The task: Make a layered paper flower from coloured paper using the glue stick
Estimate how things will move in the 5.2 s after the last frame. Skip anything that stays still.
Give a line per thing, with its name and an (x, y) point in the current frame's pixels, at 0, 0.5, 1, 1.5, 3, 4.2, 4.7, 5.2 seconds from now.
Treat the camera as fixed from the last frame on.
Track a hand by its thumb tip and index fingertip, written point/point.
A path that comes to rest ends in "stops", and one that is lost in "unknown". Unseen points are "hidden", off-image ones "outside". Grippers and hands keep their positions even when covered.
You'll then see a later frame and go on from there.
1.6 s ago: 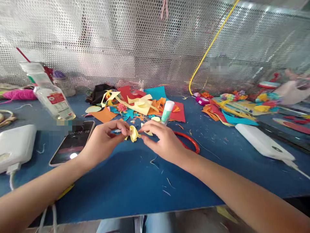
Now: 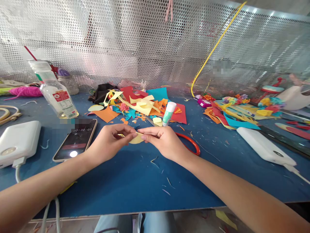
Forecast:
pale yellow paper circle: (137, 138) (139, 135) (136, 158) (137, 161) (138, 161) (135, 149) (137, 145) (139, 144)
left hand: (137, 135)/(136, 136) (138, 137)/(139, 137) (140, 148)/(139, 151) (138, 154)/(138, 159) (138, 152)/(135, 156) (138, 144)/(140, 145) (137, 141)/(141, 138) (138, 140)/(139, 141)
right hand: (141, 137)/(136, 130) (145, 134)/(141, 134) (140, 148)/(138, 149) (144, 150)/(138, 154) (144, 152)/(143, 154) (143, 140)/(139, 142) (143, 141)/(143, 143) (144, 140)/(144, 144)

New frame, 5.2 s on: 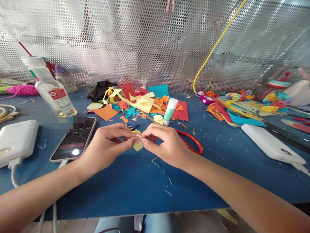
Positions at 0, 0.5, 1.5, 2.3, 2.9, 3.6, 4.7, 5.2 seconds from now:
pale yellow paper circle: (139, 143) (140, 145) (140, 145) (138, 152) (139, 145) (135, 158) (139, 159) (139, 160)
left hand: (137, 139)/(138, 141) (138, 139)/(138, 140) (137, 139)/(140, 139) (139, 144)/(135, 146) (139, 141)/(135, 140) (141, 150)/(138, 147) (138, 155)/(139, 159) (138, 148)/(137, 153)
right hand: (143, 140)/(143, 143) (144, 139)/(144, 141) (144, 138)/(143, 141) (142, 146)/(141, 145) (142, 142)/(142, 144) (140, 147)/(139, 148) (146, 150)/(141, 154) (144, 150)/(142, 152)

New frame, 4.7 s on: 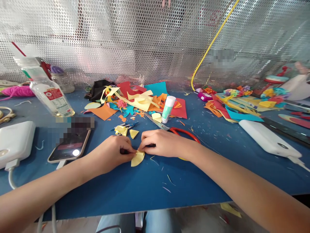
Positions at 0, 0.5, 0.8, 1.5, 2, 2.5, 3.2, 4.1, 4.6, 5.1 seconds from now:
pale yellow paper circle: (138, 158) (138, 158) (137, 154) (135, 145) (137, 140) (138, 142) (135, 142) (134, 137) (137, 137) (137, 137)
left hand: (136, 154)/(138, 158) (136, 147)/(136, 151) (138, 144)/(138, 148) (135, 142)/(137, 143) (135, 140)/(137, 139) (135, 141)/(136, 142) (136, 143)/(134, 145) (134, 143)/(130, 145) (133, 137)/(133, 128) (133, 138)/(136, 139)
right hand: (145, 149)/(139, 152) (143, 148)/(140, 150) (140, 143)/(140, 145) (140, 138)/(136, 140) (141, 138)/(142, 140) (142, 140)/(140, 143) (141, 142)/(139, 146) (140, 138)/(138, 139) (140, 133)/(137, 133) (142, 137)/(138, 137)

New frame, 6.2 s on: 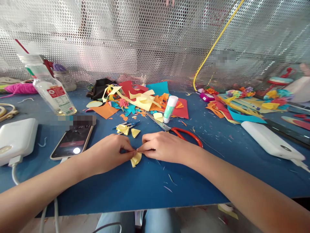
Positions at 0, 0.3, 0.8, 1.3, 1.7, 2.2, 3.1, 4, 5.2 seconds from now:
pale yellow paper circle: (136, 159) (136, 158) (137, 158) (138, 144) (135, 139) (135, 140) (139, 141) stops
left hand: (136, 152)/(137, 159) (135, 153)/(134, 157) (136, 154)/(134, 161) (138, 140)/(139, 143) (136, 138)/(138, 135) (133, 136)/(136, 136) (136, 140)/(138, 140) (137, 140)/(135, 141) (136, 142)/(135, 147)
right hand: (145, 151)/(138, 154) (145, 151)/(139, 152) (142, 152)/(138, 151) (144, 134)/(141, 138) (144, 134)/(137, 134) (140, 136)/(138, 132) (144, 137)/(143, 140) (142, 138)/(140, 141) (141, 138)/(139, 142)

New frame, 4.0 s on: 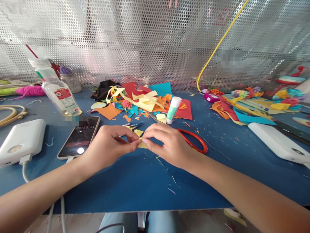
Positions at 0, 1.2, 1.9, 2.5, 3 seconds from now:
left hand: (140, 141)/(139, 142) (139, 143)/(139, 147) (138, 142)/(132, 152) (139, 140)/(139, 144) (141, 145)/(135, 145)

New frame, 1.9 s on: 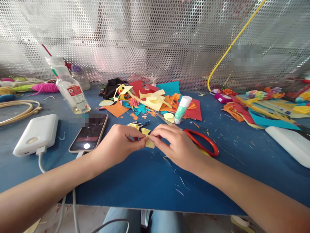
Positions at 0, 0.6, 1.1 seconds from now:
left hand: (146, 140)/(140, 149) (148, 138)/(147, 141) (149, 143)/(143, 143)

